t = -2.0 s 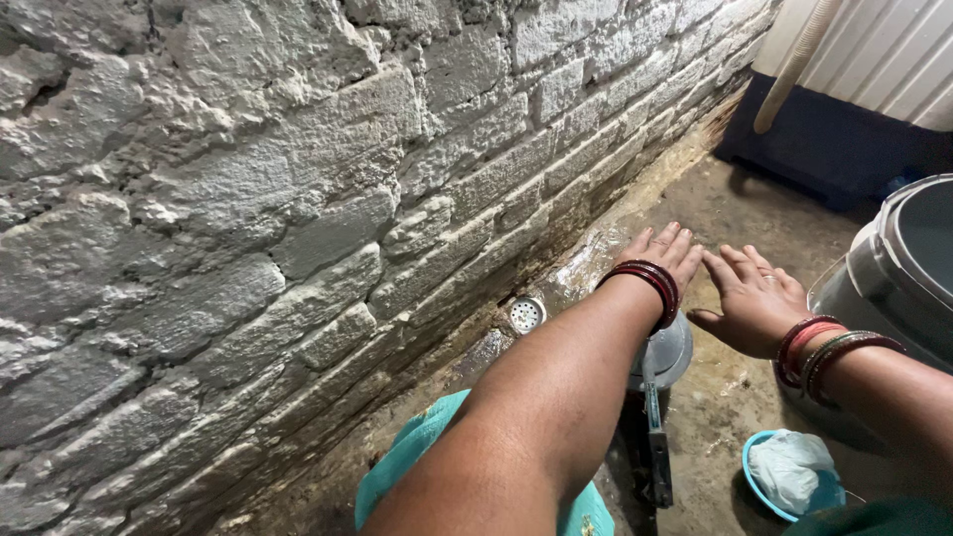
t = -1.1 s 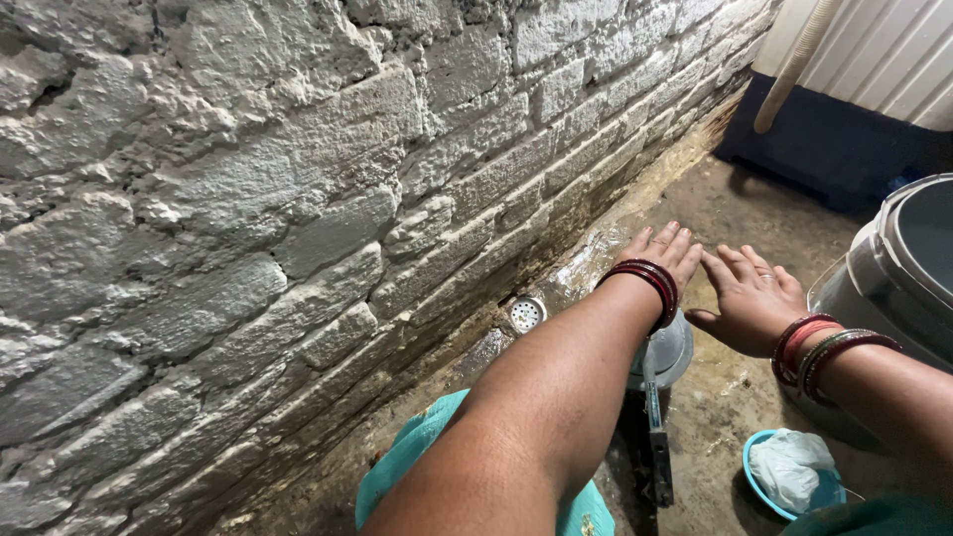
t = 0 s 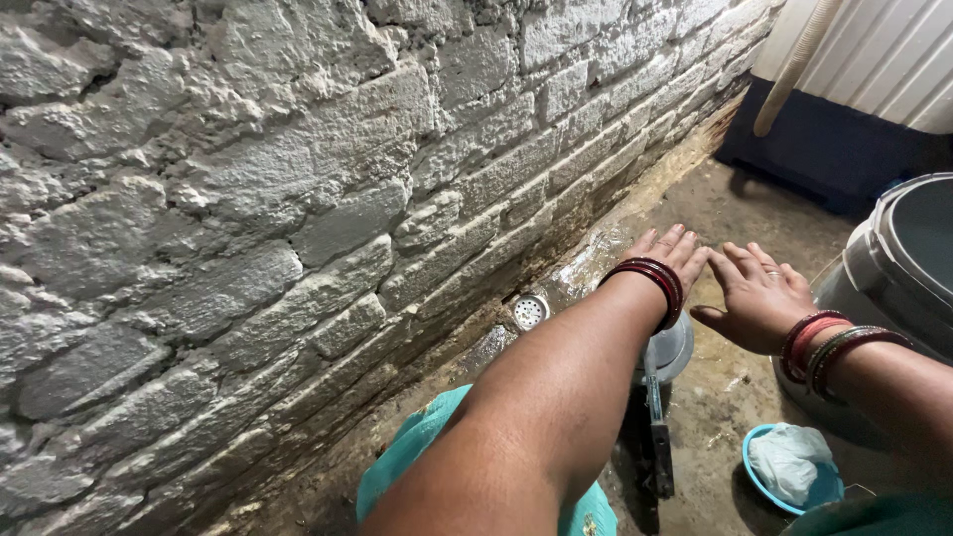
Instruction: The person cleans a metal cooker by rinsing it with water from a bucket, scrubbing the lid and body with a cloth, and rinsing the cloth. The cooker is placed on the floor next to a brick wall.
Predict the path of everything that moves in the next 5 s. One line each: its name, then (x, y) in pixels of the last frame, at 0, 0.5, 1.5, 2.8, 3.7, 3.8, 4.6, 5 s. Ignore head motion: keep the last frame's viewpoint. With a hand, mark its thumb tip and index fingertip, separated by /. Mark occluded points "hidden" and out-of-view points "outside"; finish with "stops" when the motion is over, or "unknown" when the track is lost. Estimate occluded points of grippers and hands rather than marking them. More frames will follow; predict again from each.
metal pressure cooker body: (663, 350) (663, 350) (663, 350) (663, 350) (663, 350) (663, 350) (663, 350) (625, 325)
metal cooker lid with long handle: (663, 342) (663, 342) (663, 342) (663, 342) (663, 342) (663, 342) (663, 342) (629, 315)
left hand: (679, 300)/(702, 248) (693, 323)/(716, 264) (718, 339)/(741, 280) (669, 340)/(671, 305) (659, 363)/(659, 314) (653, 372)/(656, 315) (641, 358)/(631, 366) (645, 373)/(643, 371)
right hand: (693, 312)/(713, 249) (704, 329)/(725, 263) (722, 338)/(748, 265) (667, 334)/(680, 295) (643, 364)/(659, 346) (647, 362)/(658, 350) (643, 347)/(637, 360) (656, 371)/(632, 399)

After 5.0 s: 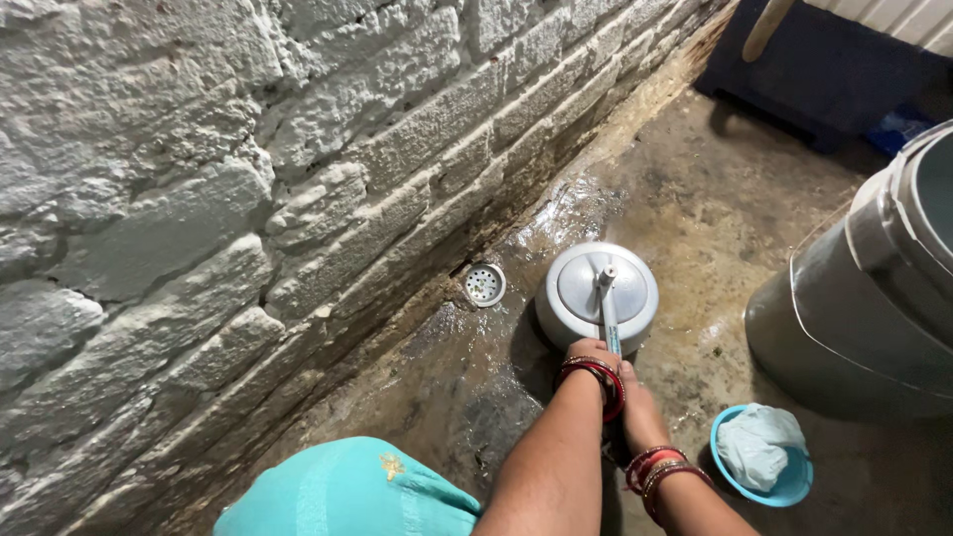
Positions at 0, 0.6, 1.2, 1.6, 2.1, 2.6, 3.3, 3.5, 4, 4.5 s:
metal pressure cooker body: (596, 302) (599, 307) (595, 303) (592, 303) (593, 304) (599, 308) (607, 318) stops
metal cooker lid with long handle: (602, 287) (605, 291) (600, 288) (595, 288) (597, 300) (599, 306) (605, 317) stops
left hand: (617, 359)/(615, 356) (618, 393)/(612, 399) (596, 441)/(581, 435) (591, 455)/(572, 440) (590, 458)/(566, 432) (579, 454)/(552, 416) (591, 377)/(579, 317) (607, 342)/(609, 289) (741, 296)/(738, 228) outside
right hand: (629, 363)/(601, 392) (634, 373)/(607, 421) (623, 368)/(607, 411) (618, 368)/(602, 398) (591, 382)/(615, 384) (610, 360)/(635, 362) (605, 343)/(625, 324) (614, 325)/(625, 306) (746, 255)/(751, 243) outside

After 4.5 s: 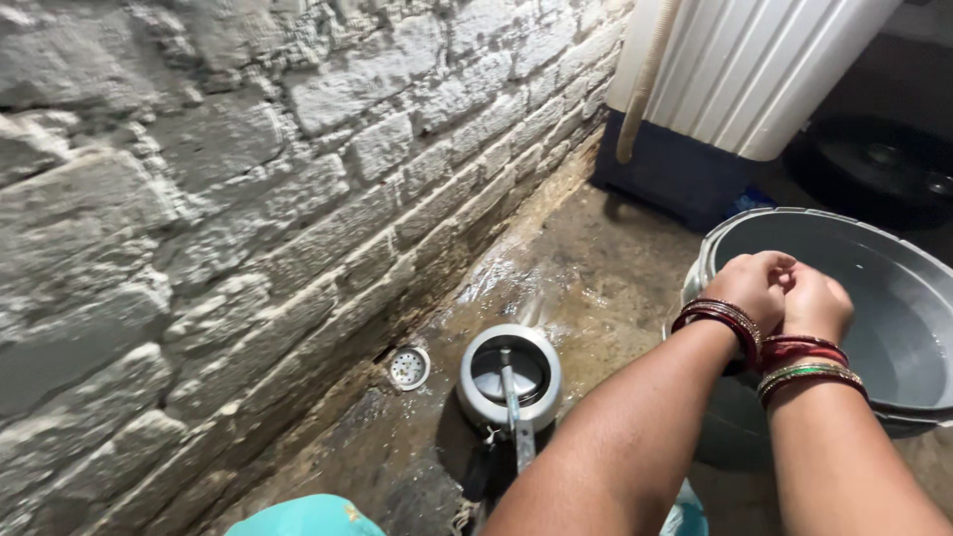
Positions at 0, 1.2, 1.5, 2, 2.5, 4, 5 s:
left hand: (778, 280)/(793, 261) (597, 263)/(620, 258) (616, 264)/(613, 254) (802, 265)/(805, 286) (680, 236)/(721, 242) (502, 401)/(482, 425) (497, 424)/(476, 430)
right hand: (796, 267)/(789, 267) (631, 286)/(619, 282) (667, 264)/(653, 263) (855, 316)/(846, 308) (787, 260)/(780, 254) (539, 402)/(552, 397) (571, 430)/(570, 406)

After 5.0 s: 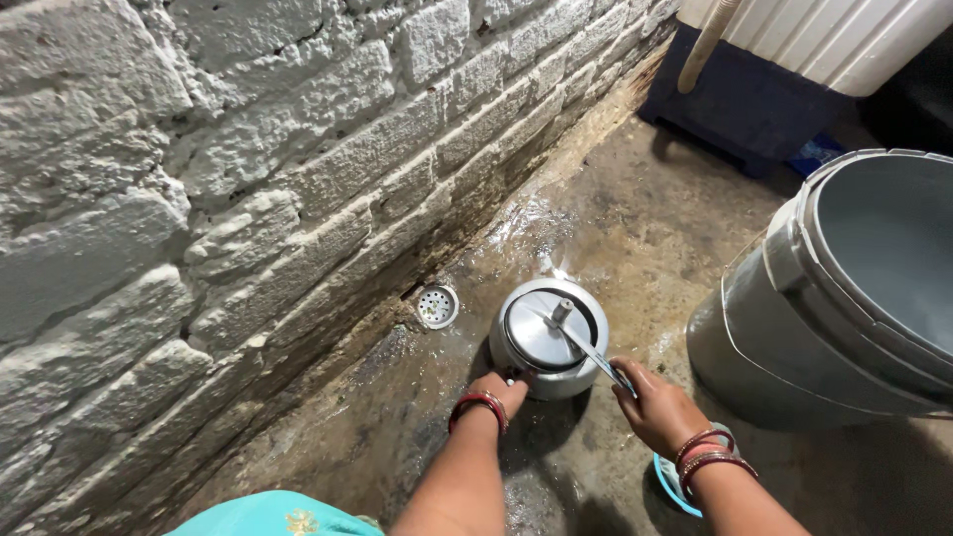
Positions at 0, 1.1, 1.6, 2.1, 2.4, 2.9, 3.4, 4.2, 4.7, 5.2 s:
metal pressure cooker body: (548, 342) (540, 335) (540, 335) (540, 335) (540, 335) (540, 335) (545, 324) (549, 325) (561, 330) (566, 319)
metal cooker lid with long handle: (549, 328) (562, 313) (585, 294) (543, 260) (590, 243) (656, 285) (635, 329) stops
left hand: (530, 377)/(503, 382) (535, 287)/(533, 305) (567, 305)/(547, 313) (528, 268)/(548, 295) (576, 249)/(584, 260) (569, 288)/(572, 282) (544, 300)/(548, 300) (534, 325)/(510, 346) (584, 348)/(548, 342) (582, 350)/(561, 344)
right hand: (615, 389)/(614, 362) (589, 298)/(579, 270) (604, 266)/(582, 275) (543, 293)/(537, 279) (575, 306)/(561, 311) (644, 329)/(647, 342) (627, 365)/(621, 375) (527, 361)/(534, 353) (571, 367)/(572, 376) (574, 354)/(579, 356)

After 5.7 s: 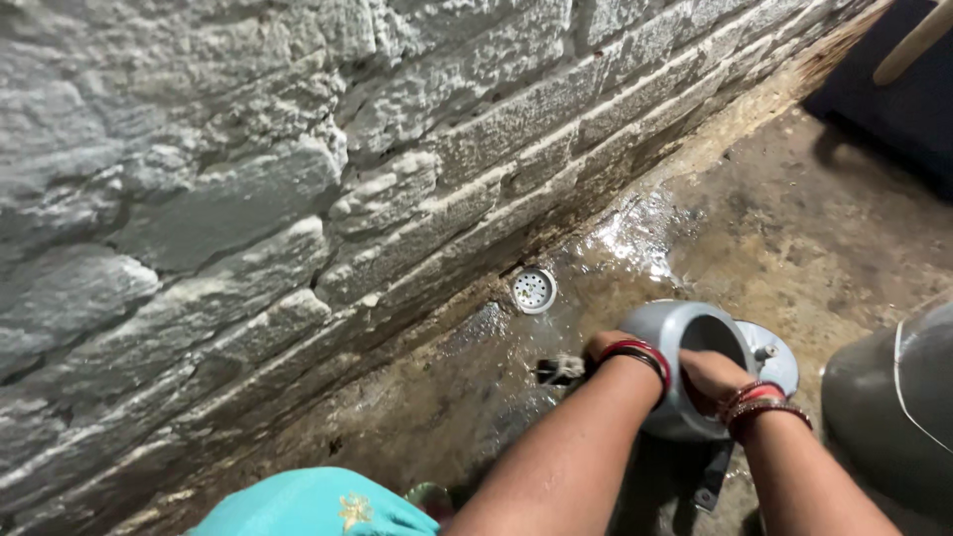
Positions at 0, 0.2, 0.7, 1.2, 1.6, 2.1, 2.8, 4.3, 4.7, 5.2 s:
metal pressure cooker body: (682, 369) (676, 378) (688, 454) (661, 506) outside (601, 512) (597, 442) (640, 449) (645, 463) (678, 507)
left hand: (638, 383)/(629, 372) (621, 373)/(614, 369) (625, 401)/(616, 440) (569, 470)/(567, 497) (546, 477)/(542, 513) (518, 440)/(516, 470) (506, 427)/(507, 450) (576, 361)/(552, 373) (611, 433)/(572, 415) (627, 450)/(608, 449)
right hand: (670, 355)/(674, 383) (663, 343)/(672, 369) (743, 362)/(748, 352) (731, 409)/(702, 398) (691, 433)/(674, 450) (676, 419)/(656, 456) (677, 380)/(641, 389) (726, 382)/(704, 381) (708, 426)/(716, 400) (721, 465)/(724, 439)

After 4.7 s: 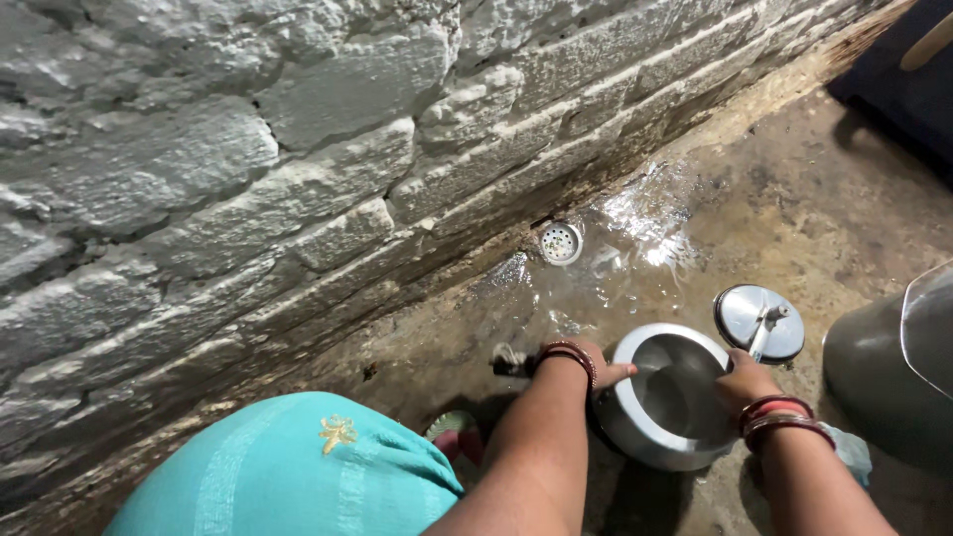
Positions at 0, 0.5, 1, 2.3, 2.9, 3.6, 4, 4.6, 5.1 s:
metal pressure cooker body: (669, 396) (694, 439) (694, 455) (667, 381) (658, 351) (656, 332) (606, 295) stops
metal cooker lid with long handle: (759, 323) (759, 323) (759, 323) (759, 323) (759, 323) (759, 323) (759, 323) (759, 310) (740, 343)
pale blue cloth: (846, 453) (846, 453) (846, 453) (846, 453) (846, 453) (855, 461) (810, 450) stops
left hand: (634, 372)/(593, 360) (646, 390)/(625, 393) (691, 329)/(685, 306) (648, 345)/(633, 304) (649, 414)/(639, 384) (632, 387)/(646, 373) (605, 344)/(615, 330) (655, 380)/(687, 358) (663, 414)/(668, 384)
right hand: (717, 381)/(725, 359) (726, 417)/(729, 396) (695, 344)/(697, 321) (709, 385)/(731, 341) (703, 360)/(729, 342) (793, 444)/(819, 430) (766, 443)/(816, 434) (715, 411)/(737, 383) (662, 418)/(692, 399)

